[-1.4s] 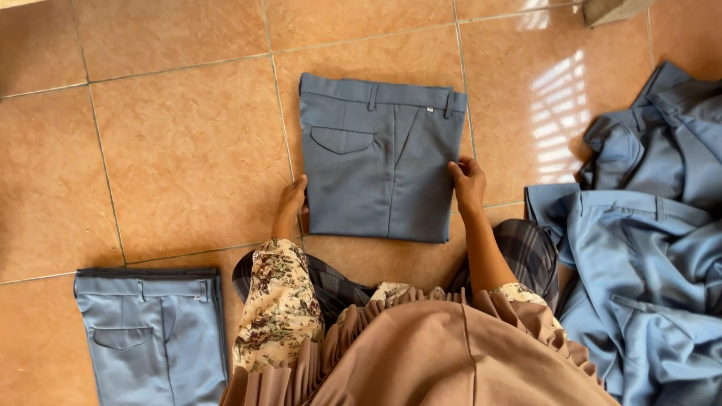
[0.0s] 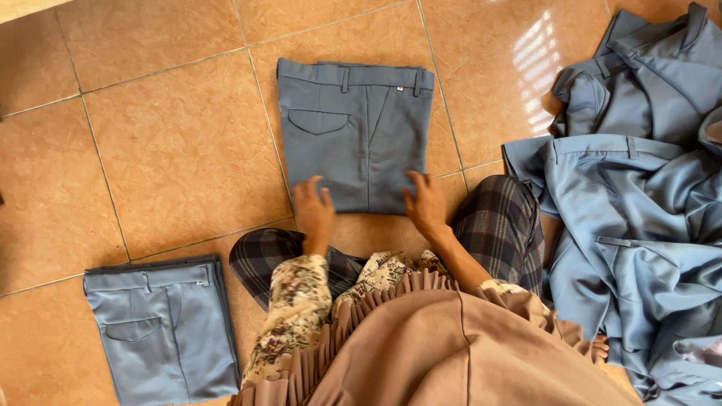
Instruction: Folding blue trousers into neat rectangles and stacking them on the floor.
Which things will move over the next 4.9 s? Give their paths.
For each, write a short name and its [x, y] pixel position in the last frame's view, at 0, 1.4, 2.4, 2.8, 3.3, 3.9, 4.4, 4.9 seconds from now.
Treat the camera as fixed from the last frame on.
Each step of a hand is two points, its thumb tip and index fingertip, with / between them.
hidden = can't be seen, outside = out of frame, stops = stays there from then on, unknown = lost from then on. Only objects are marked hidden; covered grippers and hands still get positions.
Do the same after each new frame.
blue trousers: [354, 138] [346, 171] [113, 316] [172, 346] [171, 354] [160, 358] [147, 345] [147, 345]
left hand: [324, 191]/[318, 179] [358, 240]/[348, 240] outside outside outside outside [176, 280]/[148, 284] [260, 187]/[242, 180]
right hand: [404, 191]/[408, 175] [416, 153]/[424, 153] [117, 240]/[122, 211] [202, 300]/[213, 277] [201, 304]/[196, 279] [192, 302]/[161, 296] [203, 255]/[183, 238] [299, 181]/[294, 157]

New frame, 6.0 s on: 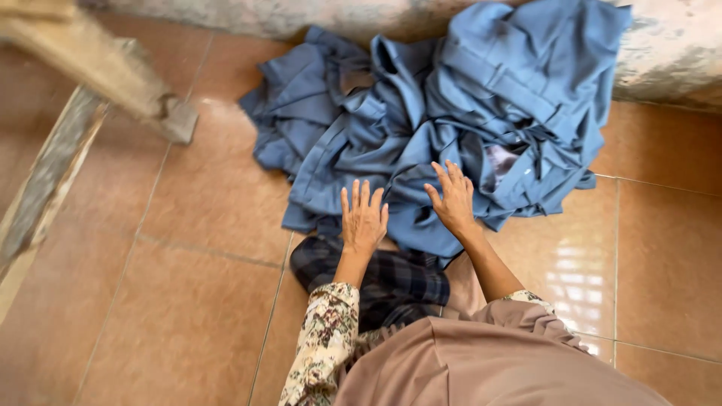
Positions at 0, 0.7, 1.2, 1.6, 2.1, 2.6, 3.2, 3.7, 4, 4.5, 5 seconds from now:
blue trousers: [530, 68] [534, 61] [492, 122] [468, 136] [465, 140] [472, 148] [429, 188] [421, 192] [412, 202] [352, 225] [293, 259]
left hand: [386, 206]/[380, 189] [425, 188]/[421, 175] [403, 206]/[407, 199] [379, 211]/[378, 206] [359, 236]/[344, 213] [359, 243]/[360, 236] [309, 274]/[313, 276] [302, 265]/[299, 262] [293, 260]/[276, 251] [205, 337]/[192, 331] outside
right hand: [426, 187]/[434, 164] [499, 121]/[510, 86] [411, 142]/[405, 120] [405, 229]/[386, 184] [415, 178]/[414, 182] [421, 131]/[426, 139] [335, 267]/[323, 258] [325, 281]/[313, 264] [332, 280]/[313, 254] [309, 277]/[285, 269] [272, 333]/[249, 340]

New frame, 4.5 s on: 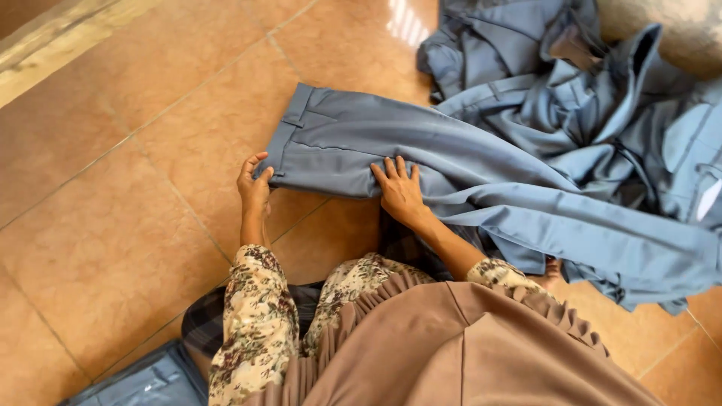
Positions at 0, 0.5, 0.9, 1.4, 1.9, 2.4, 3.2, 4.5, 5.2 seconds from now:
blue trousers: [474, 180] [390, 162] [307, 188] [295, 194] [241, 213] [231, 219] [214, 219] [236, 225] [262, 214]
left hand: [269, 167]/[262, 153] [205, 230]/[206, 220] [136, 304]/[131, 295] [249, 228]/[279, 232] [143, 278]/[159, 261] [229, 269]/[223, 275] [216, 238]/[210, 234] [268, 266]/[267, 266] [316, 247]/[298, 216]
right hand: [387, 190]/[373, 166] [317, 208]/[295, 197] [306, 228]/[281, 223] [289, 235]/[269, 226] [327, 227]/[308, 219] [340, 210]/[319, 197] [330, 122]/[325, 88] [386, 165]/[401, 152] [399, 111]/[402, 92]

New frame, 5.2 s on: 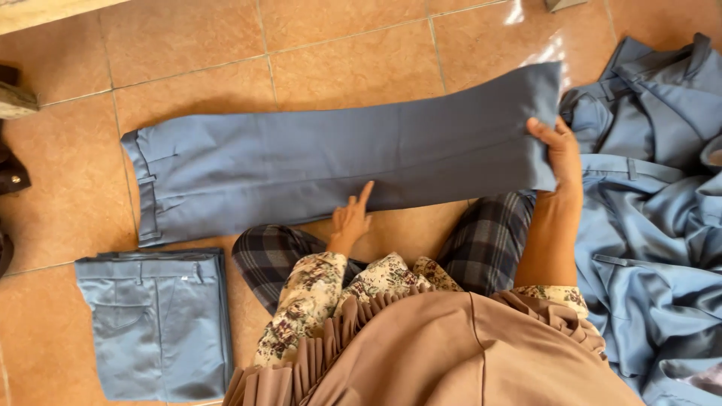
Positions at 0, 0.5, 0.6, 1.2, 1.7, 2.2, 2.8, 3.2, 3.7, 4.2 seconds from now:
blue trousers: [344, 160] [327, 173] [317, 176] [309, 183] [298, 185] [362, 162] [385, 153] [373, 155] [367, 167] [334, 188]
left hand: [368, 215]/[368, 180] [415, 209]/[421, 199] [378, 190]/[384, 187] [320, 213]/[310, 197] [311, 225]/[304, 211] [381, 207]/[373, 187] [310, 173]/[326, 182] [321, 193]/[314, 189] [337, 211]/[315, 208] [308, 226]/[303, 219]
right hand: [527, 124]/[534, 110] [446, 121]/[458, 95] [386, 140]/[403, 115] [427, 188]/[438, 175] [407, 195]/[418, 191] [473, 157]/[482, 151] [348, 183]/[352, 158] [397, 207]/[406, 181] [396, 225]/[403, 187] [389, 234]/[377, 201]

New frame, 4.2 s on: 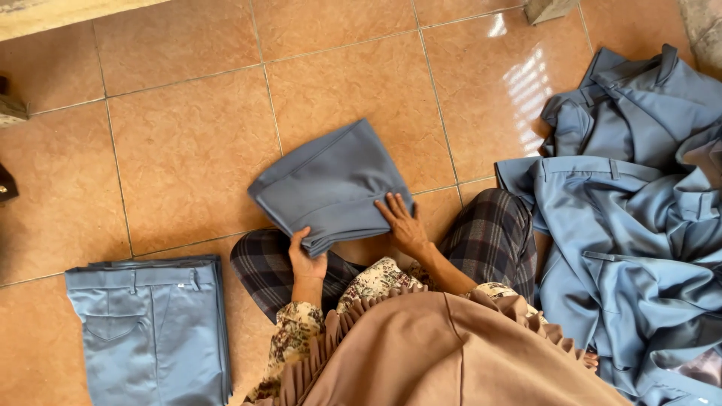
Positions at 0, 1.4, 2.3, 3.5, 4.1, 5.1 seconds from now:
blue trousers: [333, 188] [368, 176] [171, 243] [136, 344] stops
left hand: [309, 228]/[303, 221] [357, 223]/[344, 219] [134, 341]/[126, 333] outside [157, 323]/[123, 323] [346, 179]/[339, 159]
right hand: [389, 234]/[376, 201] [435, 174]/[431, 183] [178, 196]/[172, 181] [201, 293]/[193, 272] [181, 294]/[154, 281] [377, 181]/[385, 157]

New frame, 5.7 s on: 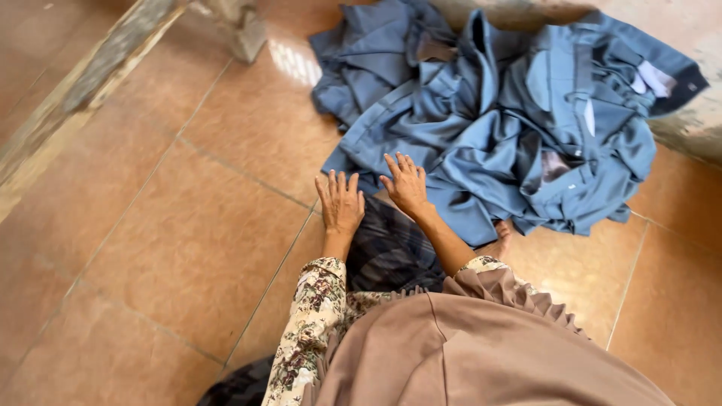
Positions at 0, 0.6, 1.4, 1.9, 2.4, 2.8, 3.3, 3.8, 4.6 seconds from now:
blue trousers: [587, 90] [611, 88] [565, 104] [554, 99] [498, 103] [490, 109] [466, 86] [439, 118] [418, 117]
left hand: [360, 193]/[354, 174] [455, 186]/[458, 170] [396, 142]/[377, 149] [423, 205]/[400, 153] [337, 202]/[326, 175] [360, 230]/[362, 198] [309, 170]/[300, 180] [274, 193]/[278, 205] [241, 156]/[199, 148]
right hand: [380, 178]/[385, 156] [559, 138]/[589, 107] [432, 160]/[426, 138] [477, 101]/[471, 70] [389, 134]/[383, 107] [387, 180]/[387, 166] [342, 80]/[345, 69] [302, 182]/[308, 182] [426, 150]/[431, 150]

